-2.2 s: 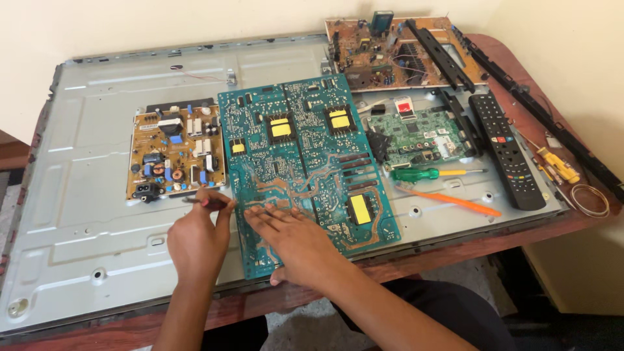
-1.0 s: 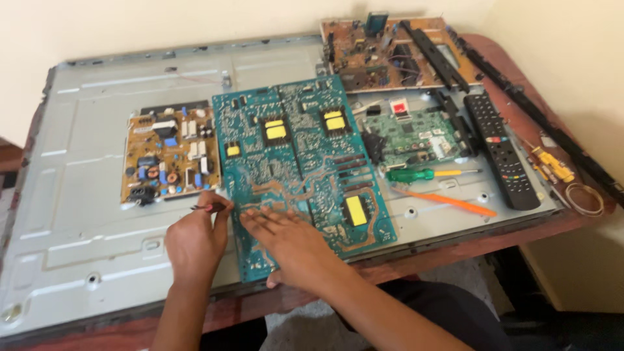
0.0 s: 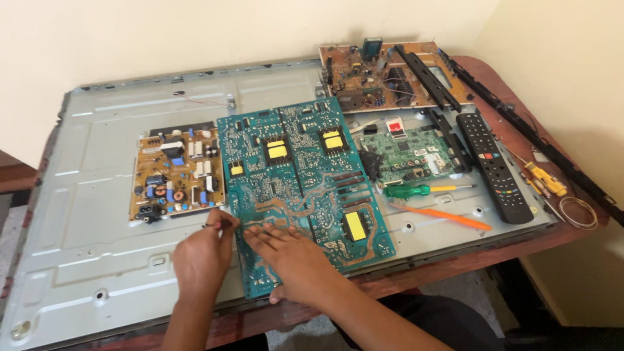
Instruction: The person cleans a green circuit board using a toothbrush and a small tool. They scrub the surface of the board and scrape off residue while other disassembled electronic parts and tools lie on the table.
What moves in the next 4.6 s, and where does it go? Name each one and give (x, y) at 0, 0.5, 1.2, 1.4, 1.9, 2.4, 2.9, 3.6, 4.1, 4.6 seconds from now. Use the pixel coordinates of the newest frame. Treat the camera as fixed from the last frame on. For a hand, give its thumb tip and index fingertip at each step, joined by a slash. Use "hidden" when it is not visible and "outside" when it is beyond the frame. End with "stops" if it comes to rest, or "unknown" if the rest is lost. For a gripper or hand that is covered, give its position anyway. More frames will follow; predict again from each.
orange toothbrush: (440, 214) (440, 214) (440, 214) (440, 214) (440, 214) (440, 214) (402, 210) (347, 203) (276, 230) (265, 275)
small red and black scraping tool: (223, 224) (219, 220) (223, 225) (224, 224) (210, 227) (227, 240) (197, 228) (173, 212) (184, 211) (183, 215)
left hand: (234, 223)/(227, 225) (232, 219)/(224, 222) (237, 224)/(230, 227) (235, 225)/(227, 229) (229, 224)/(220, 228) (241, 239)/(234, 244) (220, 237)/(207, 235) (205, 216)/(191, 215) (211, 215)/(197, 213) (212, 216)/(198, 214)
right hand: (278, 300)/(250, 230) (280, 303)/(249, 232) (280, 304)/(251, 231) (279, 304)/(249, 232) (279, 305)/(249, 231) (280, 302)/(251, 229) (407, 212)/(408, 188) (346, 216)/(338, 203) (277, 247)/(259, 230) (268, 274)/(255, 266)

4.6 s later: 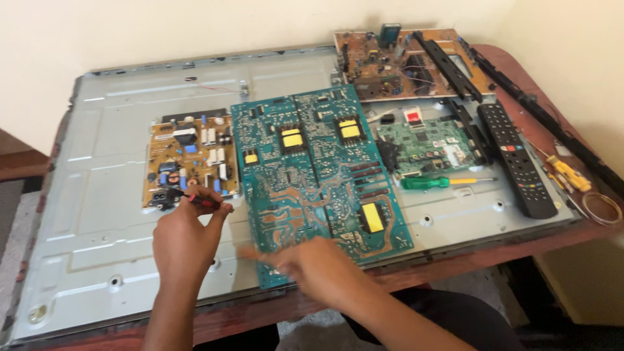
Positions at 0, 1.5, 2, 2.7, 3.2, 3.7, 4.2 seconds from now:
orange toothbrush: (285, 263) (458, 208) (465, 214) stops
small red and black scraping tool: (201, 201) (224, 216) (240, 226) (240, 228) (238, 242) (241, 236) (239, 245)
left hand: (229, 203)/(216, 201) (247, 228)/(234, 223) (257, 235)/(249, 232) (260, 236)/(249, 234) (259, 240)/(248, 239) (258, 234)/(248, 234) (260, 243)/(251, 243)
right hand: (287, 263)/(273, 254) (450, 201)/(450, 182) (320, 245)/(304, 220) (320, 235)/(310, 222) (319, 236)/(309, 221) (318, 236)/(309, 220) (313, 238)/(307, 219)

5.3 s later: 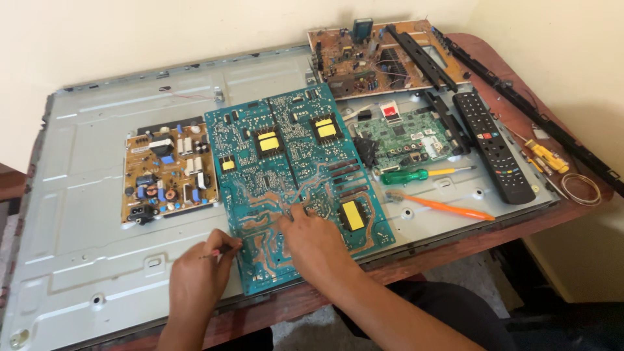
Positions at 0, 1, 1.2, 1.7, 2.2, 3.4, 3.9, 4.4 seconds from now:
orange toothbrush: (441, 206) (441, 206) (441, 206) (441, 206) (441, 206) (441, 206) (441, 206) (448, 175)
small red and black scraping tool: (219, 252) (222, 264) (221, 276) (221, 277) (225, 279) (181, 212) (183, 209) (199, 211)
left hand: (238, 247)/(229, 246) (240, 256)/(232, 257) (240, 270)/(231, 269) (241, 269)/(232, 270) (242, 273)/(233, 273) (208, 227)/(189, 218) (208, 224)/(194, 222) (220, 227)/(205, 222)
right hand: (293, 243)/(282, 224) (295, 241)/(280, 220) (293, 241)/(280, 219) (295, 243)/(282, 219) (295, 243)/(282, 221) (429, 189)/(436, 169) (440, 205)/(438, 202) (447, 165)/(441, 150)

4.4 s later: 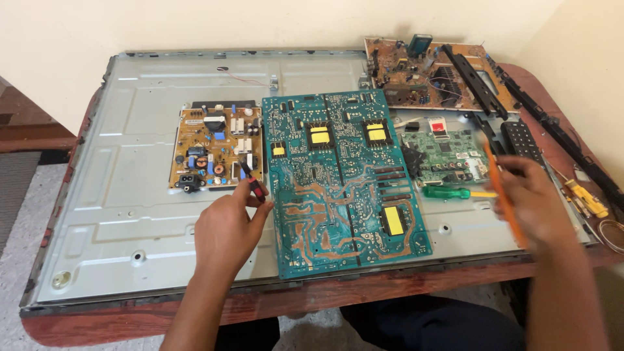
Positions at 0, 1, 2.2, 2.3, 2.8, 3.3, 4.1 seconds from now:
orange toothbrush: (503, 195) (322, 216) (335, 257) (333, 233) (364, 203) (399, 170) (481, 217)
small red and black scraping tool: (254, 185) (241, 185) (244, 193) (245, 192) (256, 198) (262, 197) (262, 202)
left hand: (271, 205)/(258, 196) (263, 194)/(253, 191) (262, 200)/(260, 193) (263, 199)/(261, 193) (273, 203)/(254, 213) (274, 205)/(267, 206) (276, 209)/(268, 205)
right hand: (498, 186)/(493, 170) (329, 231)/(310, 212) (341, 262)/(320, 252) (341, 246)/(322, 235) (370, 218)/(354, 200) (398, 180)/(394, 166) (393, 208)/(392, 184)

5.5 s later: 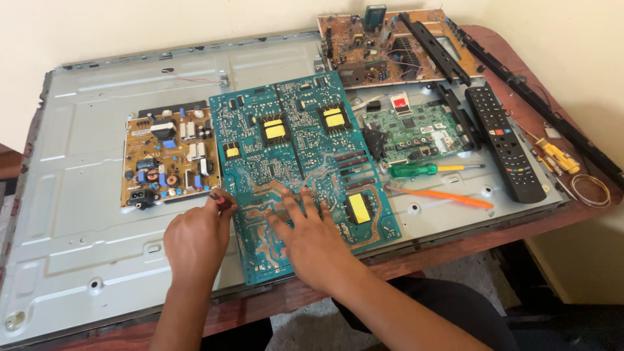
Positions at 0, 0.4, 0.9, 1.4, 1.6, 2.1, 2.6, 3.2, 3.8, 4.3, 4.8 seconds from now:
small red and black scraping tool: (221, 202) (222, 201) (221, 205) (223, 202) (223, 201) (217, 200) (219, 199) (216, 213) (222, 224) (199, 212) (212, 211)
left hand: (232, 206)/(220, 208) (232, 205)/(222, 208) (232, 213)/(224, 213) (232, 208)/(225, 209) (233, 212)/(226, 209) (232, 211)/(219, 215) (233, 206)/(223, 207) (233, 215)/(223, 215) (236, 225)/(227, 221) (211, 210)/(212, 207) (231, 218)/(215, 217)

